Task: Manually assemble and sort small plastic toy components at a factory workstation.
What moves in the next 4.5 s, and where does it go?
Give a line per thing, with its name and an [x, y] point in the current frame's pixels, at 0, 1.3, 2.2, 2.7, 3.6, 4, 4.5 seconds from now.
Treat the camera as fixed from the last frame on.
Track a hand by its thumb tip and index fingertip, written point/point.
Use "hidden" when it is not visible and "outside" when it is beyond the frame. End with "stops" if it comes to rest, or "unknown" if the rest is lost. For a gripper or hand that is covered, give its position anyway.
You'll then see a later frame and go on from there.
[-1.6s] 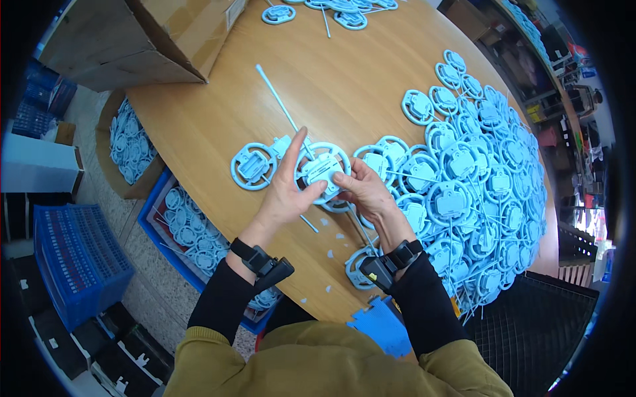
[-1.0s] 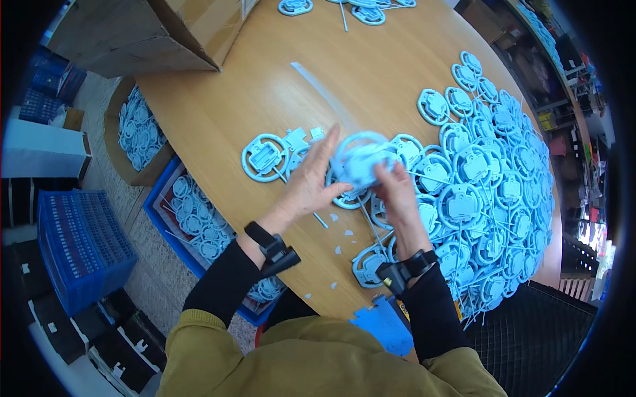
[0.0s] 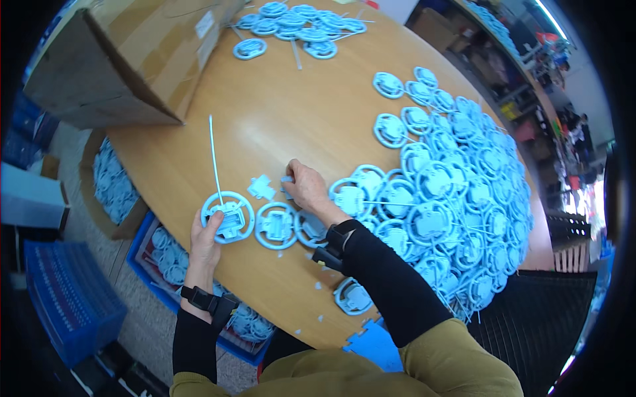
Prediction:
light blue toy steering wheel with rod: [228, 216] [345, 175] hidden hidden hidden hidden hidden
light blue toy steering wheel with rod: [276, 225] [276, 225] [209, 225] [291, 191] [292, 177] [314, 165] hidden
small light blue plastic plate: hidden hidden [318, 166] [296, 192] [302, 190] [314, 167] hidden
left hand: [220, 212]/[217, 200] [309, 205]/[292, 183] [194, 224]/[196, 209] [286, 196]/[276, 179] [294, 187]/[279, 171] [315, 175]/[300, 158] [307, 75]/[292, 65]
right hand: [288, 185]/[292, 174] [364, 179]/[358, 176] [323, 168]/[317, 165] [304, 192]/[311, 172] [311, 188]/[316, 188] [325, 174]/[321, 173] [349, 189]/[349, 178]

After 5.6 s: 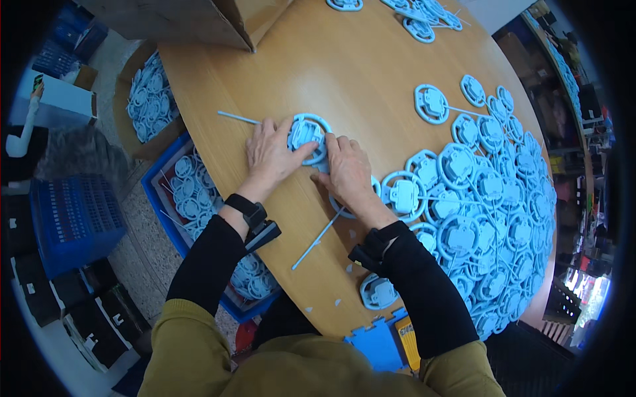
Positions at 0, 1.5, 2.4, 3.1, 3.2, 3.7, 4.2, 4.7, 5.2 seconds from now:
light blue toy steering wheel with rod: [307, 138] [349, 279] [391, 351] hidden hidden hidden hidden hidden hidden
light blue toy steering wheel with rod: hidden hidden [442, 348] [437, 345] [444, 333] [455, 287] hidden hidden hidden
blue foam puzzle mat: [378, 343] [378, 343] [378, 343] [383, 329] [381, 328] [380, 330] [383, 336] [382, 333] [387, 336]
left hand: [307, 146]/[290, 123] [349, 295]/[346, 265] [387, 360]/[393, 340] [431, 330]/[455, 328] [434, 326]/[463, 317] [449, 281]/[472, 264] [386, 324]/[403, 310] [355, 345]/[364, 328] [358, 345]/[368, 334]
right hand: [319, 167]/[329, 149] [366, 284]/[369, 265] [396, 361]/[403, 344] [384, 372]/[387, 366] [386, 370]/[389, 365] [386, 372]/[388, 366] [385, 366]/[400, 366] [375, 359]/[396, 352] [356, 381]/[372, 383]

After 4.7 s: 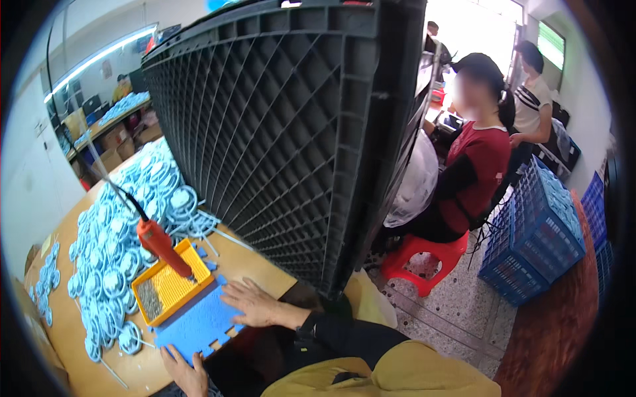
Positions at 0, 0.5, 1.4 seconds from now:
right hand: [235, 322]/[225, 297] [261, 341]/[255, 320] [374, 356]/[378, 356]

